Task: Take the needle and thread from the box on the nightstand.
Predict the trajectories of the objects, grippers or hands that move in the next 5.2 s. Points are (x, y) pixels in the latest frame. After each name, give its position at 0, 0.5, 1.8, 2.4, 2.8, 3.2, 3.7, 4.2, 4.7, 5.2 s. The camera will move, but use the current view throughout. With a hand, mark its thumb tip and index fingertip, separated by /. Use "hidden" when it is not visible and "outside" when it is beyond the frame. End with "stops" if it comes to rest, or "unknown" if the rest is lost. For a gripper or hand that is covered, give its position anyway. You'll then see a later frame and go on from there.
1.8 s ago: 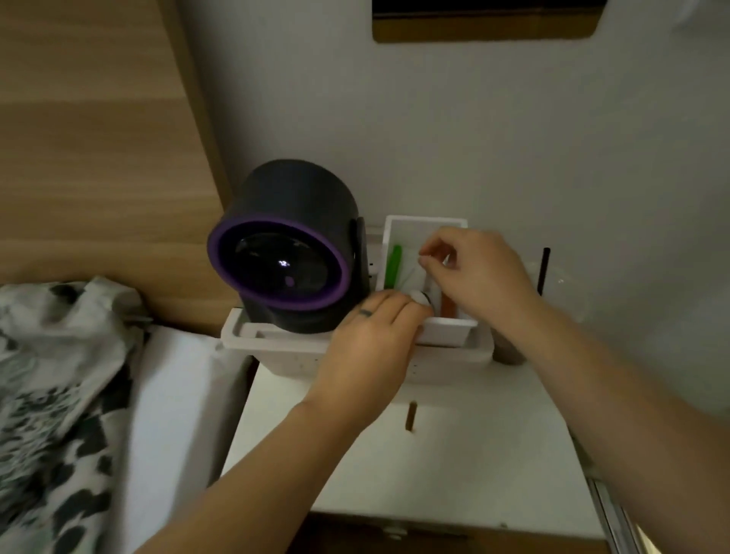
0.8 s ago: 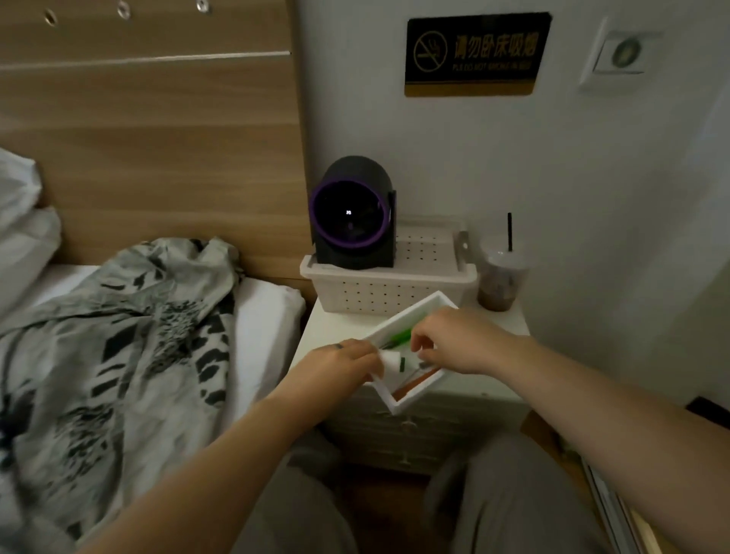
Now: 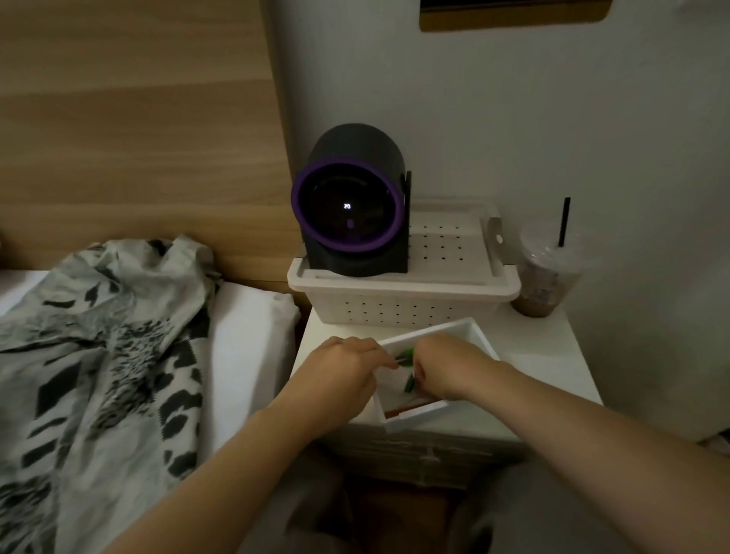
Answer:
white thread spool: (397, 382) (405, 383) (404, 319) (401, 309) (404, 309) (396, 304) (394, 306) (401, 342) (412, 391) (412, 391)
green thread snips: (405, 358) (445, 348) stops
sewing needle: hidden hidden (460, 297) (462, 292) (458, 285) (453, 277) (468, 264) (469, 248) (471, 231) (473, 212)
left hand: (374, 365)/(401, 355) (393, 370)/(400, 346) (419, 333)/(418, 292) (397, 321)/(415, 307) (402, 323)/(414, 301) (404, 318)/(396, 290) (394, 317)/(403, 299) (401, 341)/(407, 323) (390, 332)/(386, 315) (429, 262)/(437, 247)
right hand: (417, 383)/(419, 383) (451, 354)/(442, 355) (412, 322)/(416, 311) (436, 291)/(432, 303) (415, 298)/(408, 276) (408, 294)/(403, 276) (421, 281)/(417, 289) (461, 251)/(453, 253) (460, 253)/(446, 255) (424, 232)/(416, 240)

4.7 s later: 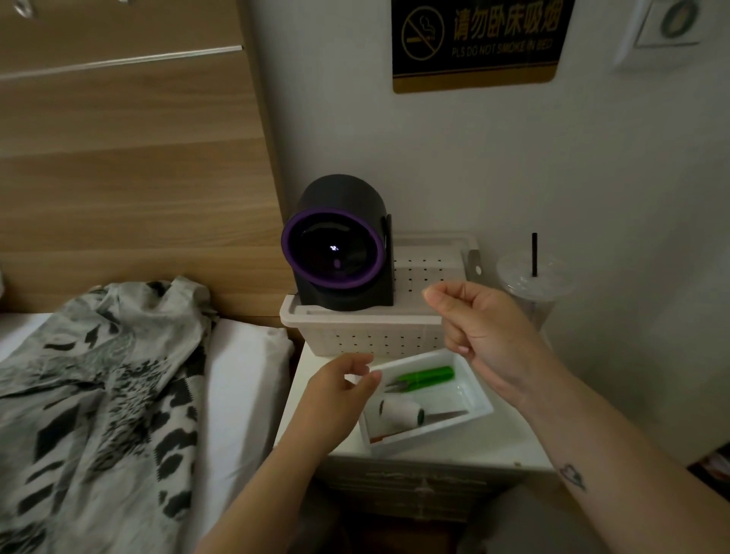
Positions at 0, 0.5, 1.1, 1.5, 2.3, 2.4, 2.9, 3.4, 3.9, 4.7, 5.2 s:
sewing needle: (440, 273) (439, 257) hidden hidden (320, 255) (323, 255) (339, 270) (362, 281) (363, 280) stops
left hand: (377, 364)/(374, 348) (402, 302)/(411, 287) (379, 302)/(385, 303) (390, 317)/(393, 318) (341, 284)/(348, 276) (345, 282)/(353, 279) (352, 307)/(356, 289) (369, 312)/(375, 304) (370, 310)/(376, 301) (375, 311)/(381, 302) (379, 311)/(383, 304)
right hand: (431, 293)/(419, 295) (398, 275)/(391, 283) (400, 300)/(394, 311) (365, 298)/(357, 300) (348, 282)/(343, 284) (350, 279)/(346, 283) (378, 261)/(373, 264) (375, 264)/(367, 264) stops

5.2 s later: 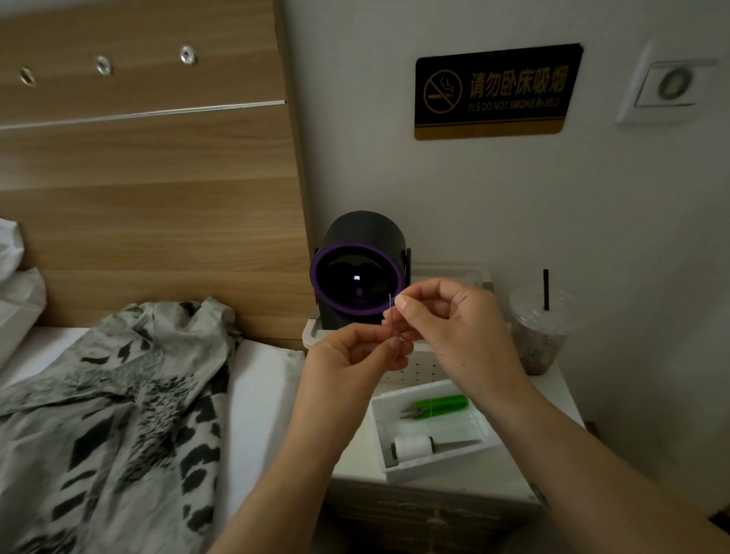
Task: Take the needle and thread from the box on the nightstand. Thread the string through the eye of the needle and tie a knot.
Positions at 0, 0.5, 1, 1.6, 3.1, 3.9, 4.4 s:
sewing needle: (391, 307) (393, 312) (392, 320) hidden (230, 187) (25, 108) outside
length of white thread: (394, 298) (390, 300) hidden hidden (330, 276) (255, 259) (173, 324)
left hand: (402, 339)/(406, 333) (403, 341)/(407, 334) (398, 340)/(404, 330) (370, 345)/(376, 342) (250, 214)/(248, 209) (39, 153)/(26, 152) outside
right hand: (397, 299)/(391, 300) (396, 302)/(388, 302) (395, 305)/(388, 303) (395, 307)/(389, 310) (430, 369)/(426, 378) (435, 382)/(435, 392) (426, 388)/(421, 395)

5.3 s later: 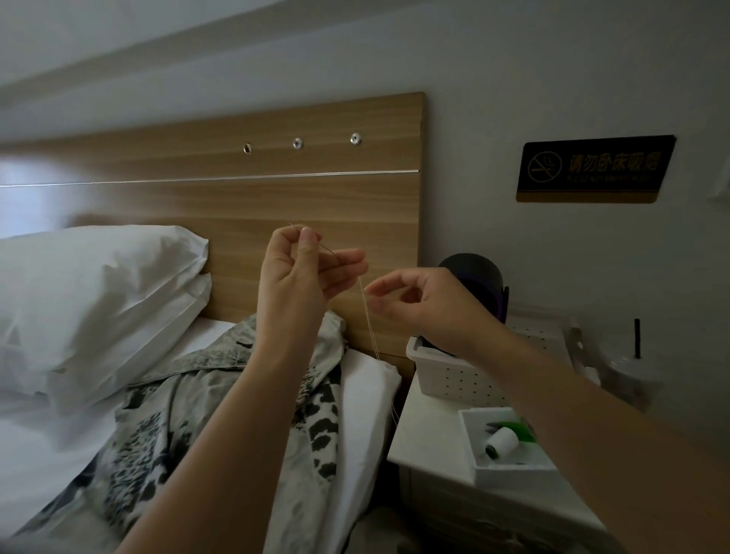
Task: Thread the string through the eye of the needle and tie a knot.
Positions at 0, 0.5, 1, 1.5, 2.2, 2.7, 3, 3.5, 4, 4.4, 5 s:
sewing needle: (295, 226) (292, 229) (278, 222) (223, 222) (197, 261) (191, 287) (153, 340) (98, 417) hidden hidden hidden
length of white thread: (366, 306) (363, 308) (357, 298) (343, 296) (362, 302) (329, 329) (295, 347) (273, 381) (286, 398) (259, 427) (248, 444)
left hand: (303, 226)/(320, 237) (297, 227)/(316, 237) (282, 219)/(298, 228) (225, 215)/(243, 220) (204, 260)/(219, 260) (192, 290)/(204, 290) (145, 345)/(164, 339) (103, 418)/(122, 409) (133, 434)/(84, 471) (350, 378)/(347, 359) (352, 388)/(343, 421)
right hand: (361, 297)/(362, 290) (360, 320)/(359, 319) (367, 325)/(366, 327) (390, 342)/(388, 344) (440, 322)/(449, 327) (410, 341)/(415, 350) (376, 332)/(381, 342) (392, 340)/(387, 342) (384, 349)/(383, 357) (371, 348)/(369, 360) (464, 356)/(462, 354)

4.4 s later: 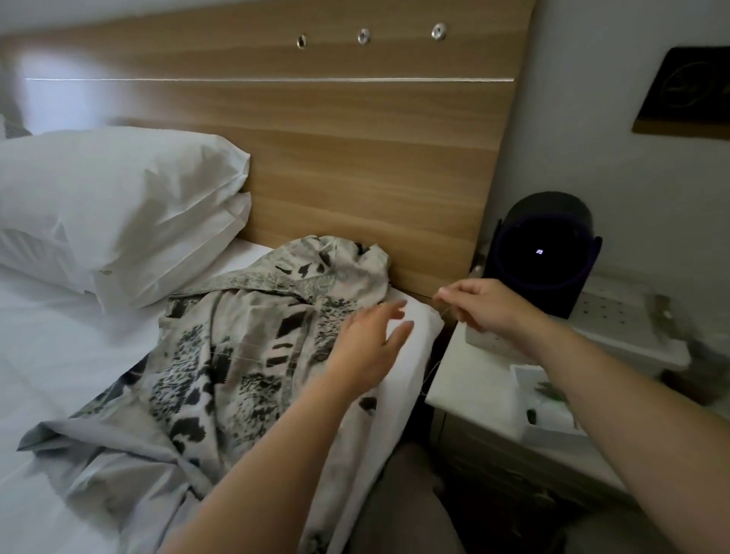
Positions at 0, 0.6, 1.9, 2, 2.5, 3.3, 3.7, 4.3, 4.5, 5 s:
small white plastic box: (547, 409) (547, 409) (547, 409) (547, 409) (547, 409) (547, 409) (547, 409) (547, 409) (547, 409) (593, 402)
green thread snips: (552, 392) (552, 392) (563, 397) (556, 402) (552, 403) (559, 392) (540, 388) (571, 396) (575, 416) hidden
length of white thread: (308, 353) (297, 368) hidden hidden hidden hidden (357, 359) (348, 360) (356, 352) (356, 352)
left hand: (410, 317)/(405, 297) (405, 328)/(394, 360) (517, 379)/(523, 353) (515, 383)/(515, 359) (503, 381)/(504, 389) (531, 368)/(530, 373) (532, 368)/(531, 373) (525, 363)/(529, 370) (522, 357)/(525, 347) (506, 363)/(507, 357)
right hand: (438, 288)/(432, 301) (543, 311)/(540, 308) (586, 396)/(569, 388) (586, 399)/(572, 394) (584, 396)/(572, 389) (567, 395)/(573, 395) (551, 389)/(556, 389) (592, 389)/(590, 391) (580, 391)/(585, 387) (564, 429)/(558, 429)

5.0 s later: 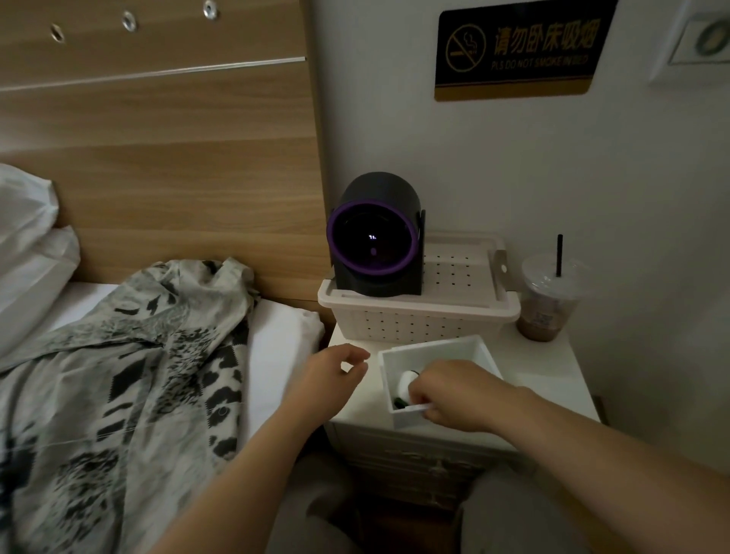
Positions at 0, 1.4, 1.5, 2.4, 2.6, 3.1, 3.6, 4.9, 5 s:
small white plastic box: (439, 375) (465, 256) stops
left hand: (364, 357)/(368, 349) (400, 323)/(409, 299) (361, 333)/(373, 312) (360, 357)/(364, 346) (372, 361)/(373, 351) (367, 357)/(366, 360) (360, 358)/(369, 368) (359, 331)/(369, 335) (363, 332)/(372, 336)
right hand: (422, 407)/(418, 409) (467, 307)/(460, 273) (443, 311)/(435, 293) (391, 379)/(385, 370) (391, 382)/(384, 372) (381, 382)/(378, 384) (369, 363)/(376, 369) (376, 330)/(372, 340) (371, 329)/(366, 338)

